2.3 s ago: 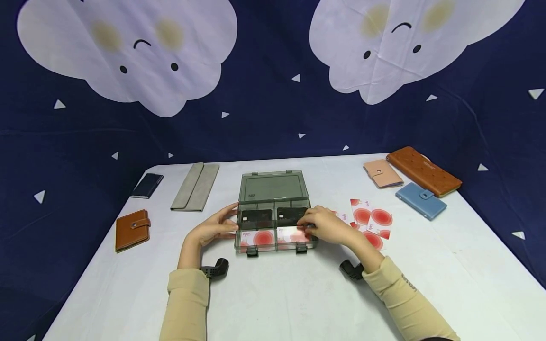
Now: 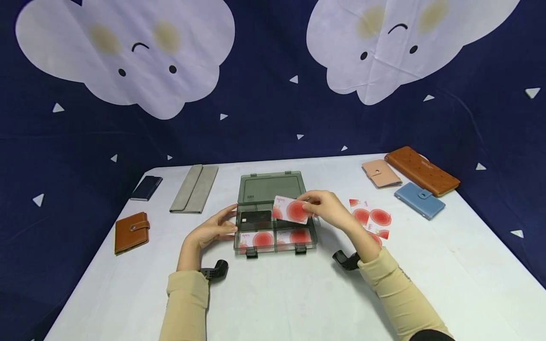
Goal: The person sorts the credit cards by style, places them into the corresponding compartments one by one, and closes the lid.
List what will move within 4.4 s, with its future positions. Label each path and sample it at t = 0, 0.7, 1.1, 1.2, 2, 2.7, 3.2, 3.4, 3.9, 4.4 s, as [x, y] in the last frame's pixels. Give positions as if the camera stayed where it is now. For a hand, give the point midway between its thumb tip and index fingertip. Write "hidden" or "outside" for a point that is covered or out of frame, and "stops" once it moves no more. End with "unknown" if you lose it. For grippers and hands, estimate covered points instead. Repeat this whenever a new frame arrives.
red and white credit card: [291, 209] [258, 238] stops
red and white credit card: [360, 211] [360, 211] [360, 211] [360, 211] [347, 207] [337, 204] stops
right hand: [300, 204] [266, 232] [265, 234] [265, 234] [324, 199] [335, 217] [337, 209] [337, 208] [338, 202] [336, 196]

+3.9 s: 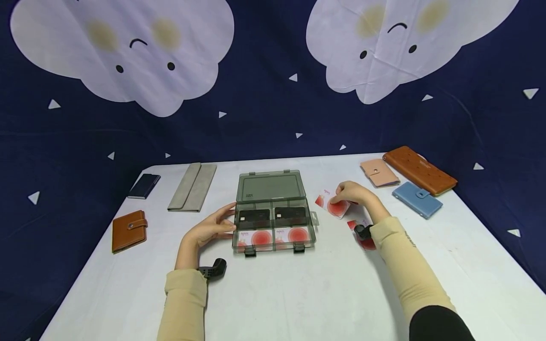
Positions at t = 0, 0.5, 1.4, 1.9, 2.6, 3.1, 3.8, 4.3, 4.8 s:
red and white credit card: [333, 204] [332, 204] [290, 224] [289, 234] stops
red and white credit card: [378, 222] [378, 222] [378, 222] [378, 222] [360, 210] [350, 204] [337, 200] [310, 198] [269, 226]
right hand: [337, 201] [335, 195] [295, 216] [294, 227] [334, 199] [346, 201] [335, 185] [316, 186] [279, 217]

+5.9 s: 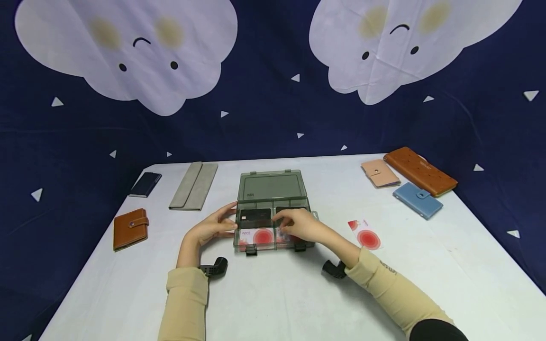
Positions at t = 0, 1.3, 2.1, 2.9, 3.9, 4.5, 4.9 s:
red and white credit card: [364, 235] [354, 231] [348, 231] [319, 204] [294, 234] stops
right hand: [279, 225] [357, 229] [358, 236] [329, 200] [301, 225] [303, 181] [299, 170]

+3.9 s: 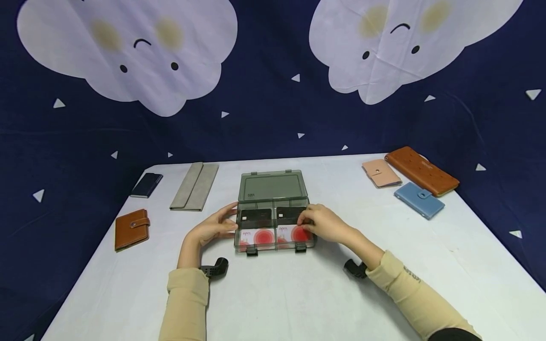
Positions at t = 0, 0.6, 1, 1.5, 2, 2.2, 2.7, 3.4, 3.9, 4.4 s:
left hand: [238, 215] [238, 215] [238, 215] [234, 198] [260, 249] [264, 253] [262, 254] [263, 246] [263, 244] [262, 241]
right hand: [301, 225] [304, 181] [300, 171] [301, 191] [297, 246] [294, 254] [295, 253] [296, 241] [302, 240] [302, 239]

